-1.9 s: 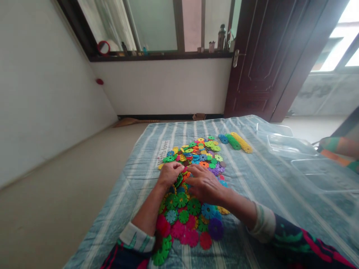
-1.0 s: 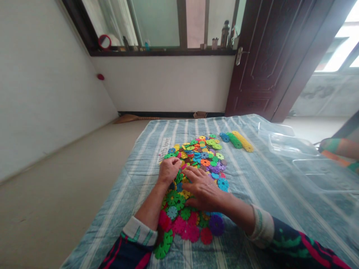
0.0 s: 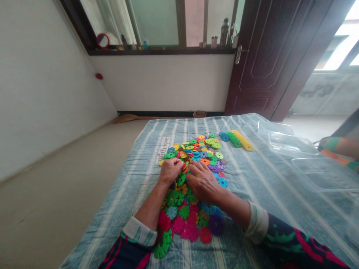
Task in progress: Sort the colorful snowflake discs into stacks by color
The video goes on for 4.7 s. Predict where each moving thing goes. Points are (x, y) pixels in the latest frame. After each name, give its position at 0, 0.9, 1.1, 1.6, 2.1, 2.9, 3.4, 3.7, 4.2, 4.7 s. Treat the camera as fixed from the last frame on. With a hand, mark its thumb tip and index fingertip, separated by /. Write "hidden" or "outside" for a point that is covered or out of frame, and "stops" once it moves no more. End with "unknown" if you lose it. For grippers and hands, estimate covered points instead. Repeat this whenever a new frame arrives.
yellow snowflake disc: hidden hidden hidden hidden (194, 156) (199, 162) (201, 160) (222, 146) (249, 145) (249, 145)
left hand: (182, 162)/(183, 166) (182, 160)/(184, 162) (183, 159)/(185, 162) (182, 160)/(185, 163) (192, 156)/(193, 162) (197, 165)/(194, 157) (201, 163)/(195, 155) (198, 162)/(193, 156) (193, 161)/(189, 156) (193, 161)/(189, 157)
right hand: (187, 181)/(187, 183) (178, 188)/(176, 185) (175, 188)/(176, 184) (185, 174)/(183, 179) (194, 161)/(193, 165) (194, 167)/(191, 160) (196, 165)/(195, 160) (215, 151)/(216, 146) (244, 146)/(250, 147) (244, 146)/(250, 147)

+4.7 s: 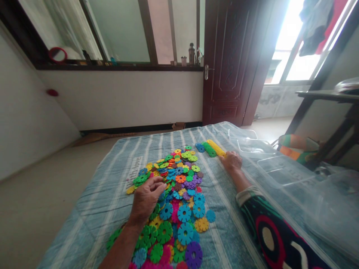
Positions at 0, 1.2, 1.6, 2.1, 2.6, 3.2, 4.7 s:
left hand: (167, 185)/(164, 180) (158, 185)/(157, 180) (147, 185)/(147, 184) (129, 242)/(130, 230) (132, 255)/(134, 231) (144, 241)/(146, 223) (167, 210)/(165, 204)
right hand: (220, 156)/(226, 156) (204, 160)/(203, 158) (156, 234)/(156, 228) (168, 210)/(172, 205) (157, 242)/(160, 223) (162, 219)/(164, 217) (180, 178)/(182, 181)

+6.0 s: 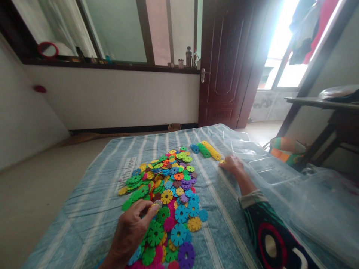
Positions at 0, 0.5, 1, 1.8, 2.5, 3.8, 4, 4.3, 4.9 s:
yellow snowflake disc: hidden hidden hidden hidden hidden (205, 159) (218, 158) stops
left hand: (160, 205)/(155, 213) (159, 206)/(156, 213) (159, 206)/(156, 213) (159, 207)/(156, 213) (155, 202)/(156, 207) (151, 200)/(152, 201) (152, 200)/(152, 201) (153, 201)/(153, 203) (155, 202)/(154, 205)
right hand: (221, 164)/(226, 165) (221, 165)/(225, 164) (218, 159)/(221, 156) (216, 160)/(219, 158) (207, 158)/(207, 158) (203, 159)/(205, 157) (216, 158)/(220, 158) stops

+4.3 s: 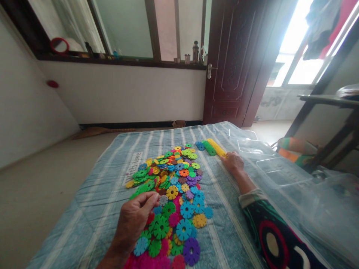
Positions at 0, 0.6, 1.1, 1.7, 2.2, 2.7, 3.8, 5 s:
yellow snowflake disc: (172, 192) (172, 192) (172, 192) (172, 192) (173, 197) (208, 177) (226, 180) (225, 157)
left hand: (159, 195)/(159, 196) (161, 196)/(160, 198) (157, 195)/(158, 197) (151, 205)/(151, 211) (152, 213)/(153, 216) (153, 214)/(152, 218) (154, 206)/(152, 211) (150, 201)/(149, 207)
right hand: (222, 157)/(226, 157) (221, 156)/(226, 158) (221, 158)/(227, 159) (206, 160)/(208, 158) (173, 203)/(177, 197) (211, 172)/(210, 177) (228, 182)/(227, 177) (224, 159)/(226, 155)

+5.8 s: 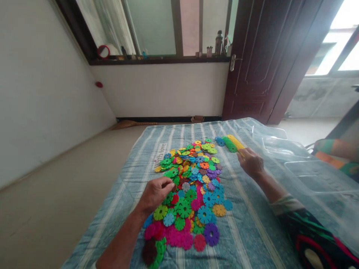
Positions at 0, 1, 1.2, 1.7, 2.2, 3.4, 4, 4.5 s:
left hand: (175, 184)/(174, 190) (194, 206)/(197, 198) (189, 199)/(192, 196) (181, 193)/(185, 187) (180, 184)/(182, 181) (174, 179)/(176, 170) (166, 178)/(169, 176) (176, 180)/(178, 179)
right hand: (239, 154)/(238, 153) (217, 186)/(209, 182) (222, 185)/(213, 182) (207, 215)/(200, 204) (203, 193)/(201, 188) (205, 183)/(206, 182) (203, 184)/(203, 186) (199, 191)/(198, 187)

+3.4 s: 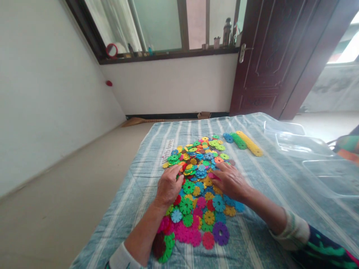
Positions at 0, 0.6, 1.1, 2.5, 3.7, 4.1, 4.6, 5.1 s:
left hand: (181, 175)/(183, 166) (173, 173)/(176, 172) (183, 176)/(186, 175) (185, 174)/(188, 174) (176, 169)/(177, 164) (186, 173)/(187, 175) (184, 169)/(185, 169) (186, 171)/(185, 171)
right hand: (212, 180)/(214, 178) (211, 181)/(211, 183) (206, 188)/(205, 183) (200, 181)/(201, 178) (222, 160)/(223, 165) (222, 160)/(224, 165) (224, 166)/(218, 161) (223, 163)/(223, 159)

